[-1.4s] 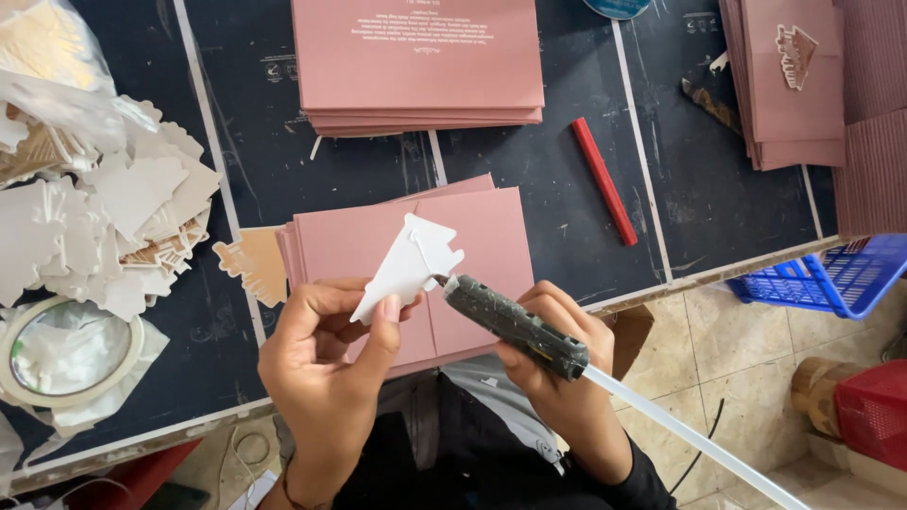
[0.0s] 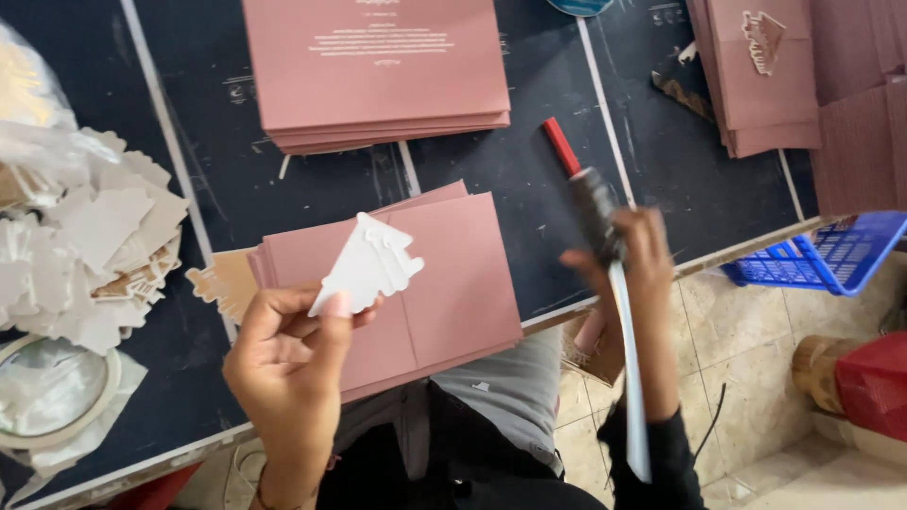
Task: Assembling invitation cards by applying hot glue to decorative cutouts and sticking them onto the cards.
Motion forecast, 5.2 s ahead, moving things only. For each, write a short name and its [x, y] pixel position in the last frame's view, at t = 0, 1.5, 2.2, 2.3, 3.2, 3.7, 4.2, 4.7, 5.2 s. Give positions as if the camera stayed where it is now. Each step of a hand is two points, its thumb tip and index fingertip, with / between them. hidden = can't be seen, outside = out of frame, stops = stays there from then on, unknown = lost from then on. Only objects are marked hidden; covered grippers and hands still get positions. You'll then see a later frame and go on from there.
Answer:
black hot glue gun: [598, 215] [620, 191] stops
gold and white house cutout: [368, 264] [409, 269] [394, 304] stops
left hand: [340, 299]/[334, 308] [388, 349]/[372, 313] [370, 331]/[358, 340] [369, 332]/[359, 342] stops
right hand: [564, 260]/[613, 220] [458, 275]/[462, 266] [439, 302]/[446, 296] [437, 304]/[445, 297] [433, 308]/[446, 309] stops

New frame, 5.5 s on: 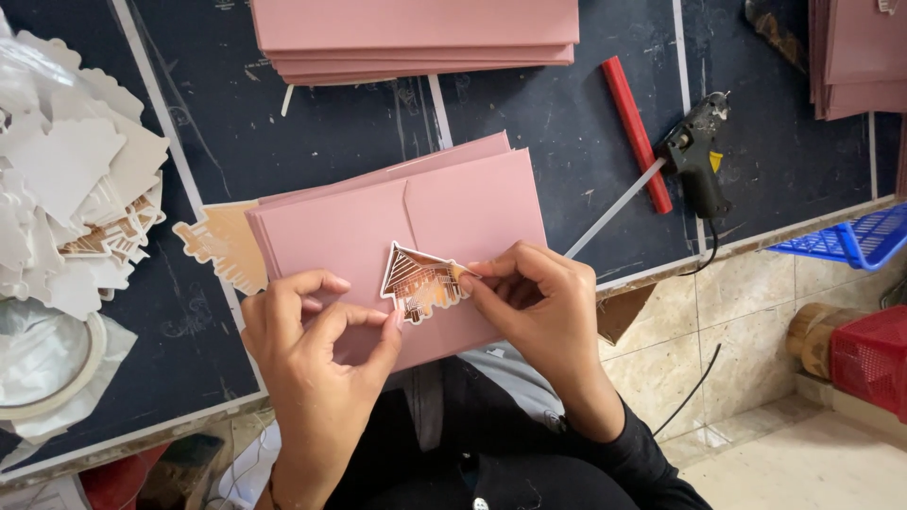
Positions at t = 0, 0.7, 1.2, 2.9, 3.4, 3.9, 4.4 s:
black hot glue gun: [694, 152] [694, 152] [694, 152] [689, 155] [687, 150] [764, 166] [863, 220]
gold and white house cutout: [421, 282] [465, 319] [465, 319] [465, 319] [465, 319] hidden hidden
pink invitation card: [415, 23] [415, 23] [415, 23] outside outside [441, 275] [440, 263]
left hand: [398, 306]/[383, 326] [413, 307]/[335, 168] [534, 220]/[465, 22] outside outside [409, 352]/[389, 310] [251, 288]/[206, 228]
right hand: [461, 278]/[477, 285] [562, 244]/[581, 226] [623, 252]/[619, 250] [679, 187]/[718, 153] [678, 177]/[714, 147] [746, 179]/[769, 165] [859, 248]/[841, 219]

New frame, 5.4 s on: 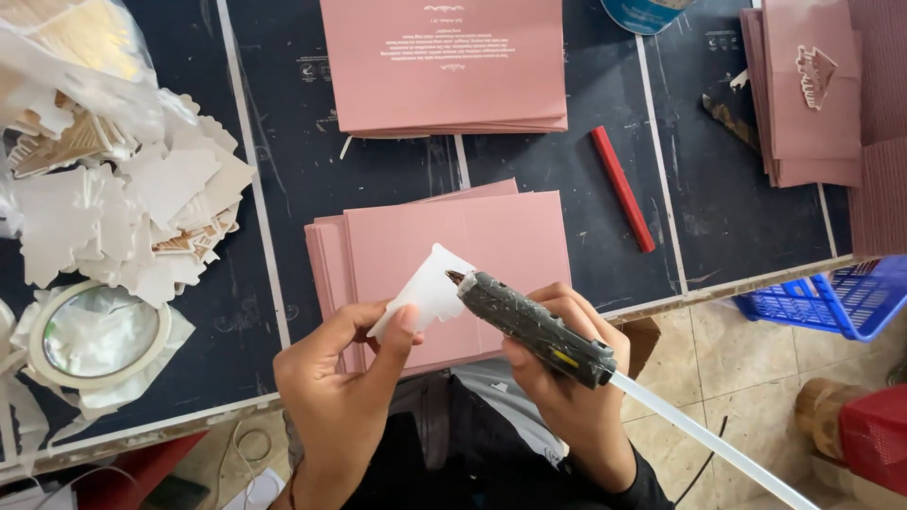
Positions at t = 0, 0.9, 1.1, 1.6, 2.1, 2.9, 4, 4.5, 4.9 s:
black hot glue gun: [533, 327] [521, 335] [514, 345] [545, 317] [539, 324] [700, 217] [670, 209] stops
gold and white house cutout: [428, 289] [419, 283] [415, 280] [428, 286] [424, 279] [417, 273] [492, 246] [465, 282] [462, 288]
left hand: [406, 310]/[410, 317] [397, 308]/[398, 313] [394, 306]/[392, 312] [409, 309]/[409, 314] [405, 306]/[402, 310] [385, 292]/[389, 287] [460, 313]/[460, 292] [429, 304]/[422, 299] [434, 309]/[423, 314]
right hand: [504, 341]/[516, 332] [491, 345]/[520, 349] [491, 347]/[519, 356] [514, 322]/[537, 333] [510, 328]/[541, 343] [679, 234]/[697, 224] [535, 259]/[544, 251] [505, 285]/[507, 279] [500, 288]/[505, 284]

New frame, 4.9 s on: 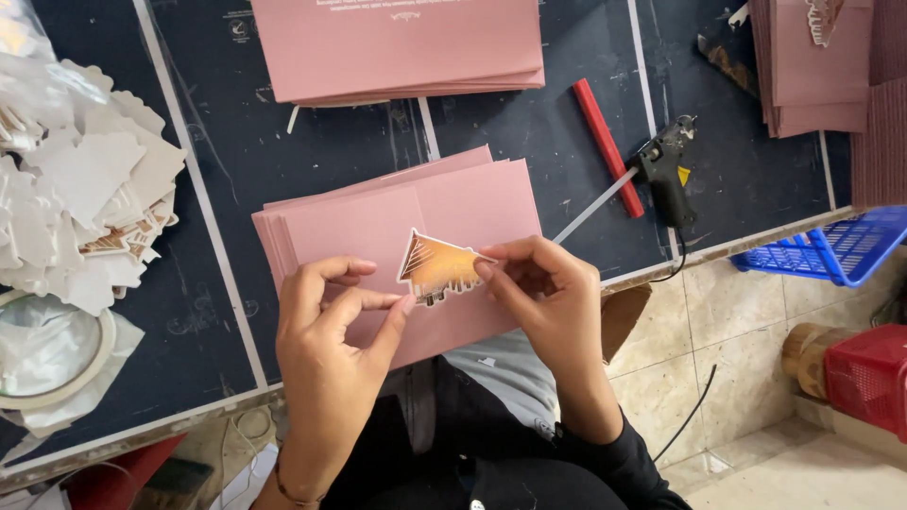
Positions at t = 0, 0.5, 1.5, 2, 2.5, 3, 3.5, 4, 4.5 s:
pink invitation card: [398, 42] [398, 42] [398, 42] [398, 42] [398, 42] [398, 42] [398, 42] [398, 42] [392, 6]
left hand: [408, 295]/[396, 301] [407, 296]/[395, 305] [407, 296]/[394, 307] [404, 294]/[393, 308] [404, 300]/[389, 314] [535, 223]/[499, 108] [578, 223]/[554, 83] [443, 41]/outside [370, 21]/outside
right hand: [479, 267]/[485, 262] [470, 266]/[476, 262] [466, 263]/[473, 260] [465, 262]/[473, 259] [465, 265]/[475, 262] [568, 234]/[577, 221] [661, 230]/[662, 225] [679, 222]/[700, 198] [657, 212]/[691, 185]

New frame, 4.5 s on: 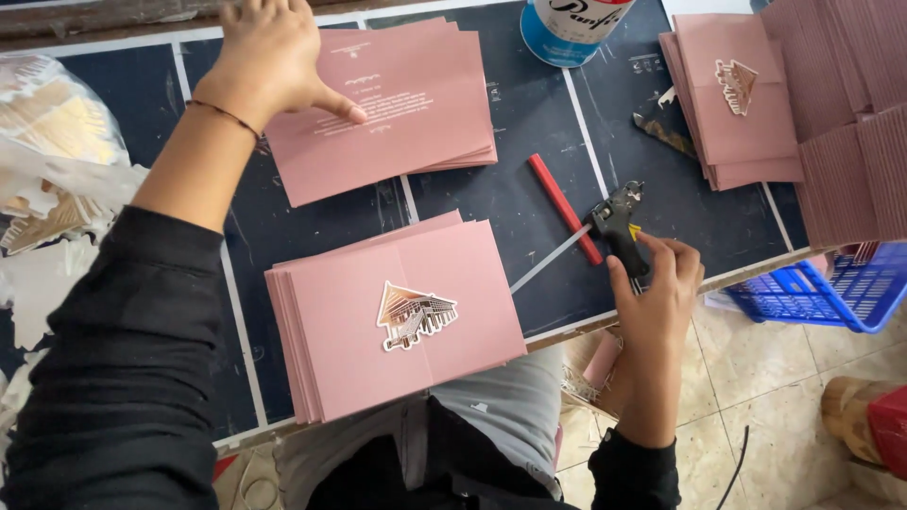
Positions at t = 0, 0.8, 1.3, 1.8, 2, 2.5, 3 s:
black hot glue gun: [619, 227] [677, 225] [689, 245] [697, 255] [695, 260] stops
gold and white house cutout: hidden [19, 287] [41, 285] outside [129, 292] [128, 299] [153, 303]
pink invitation card: [376, 113] [421, 314] [431, 314] stops
left hand: [363, 123]/outside [418, 401]/[397, 351] [84, 285]/[26, 279] outside [92, 294]/[85, 272] [169, 317]/[97, 317] [136, 316]/[123, 308]
right hand: [616, 260]/[641, 236] [662, 232]/[683, 224] [682, 252]/[680, 242] [689, 266]/[691, 252] [691, 273]/[693, 253] [685, 274]/[692, 248] [687, 278]/[682, 258]

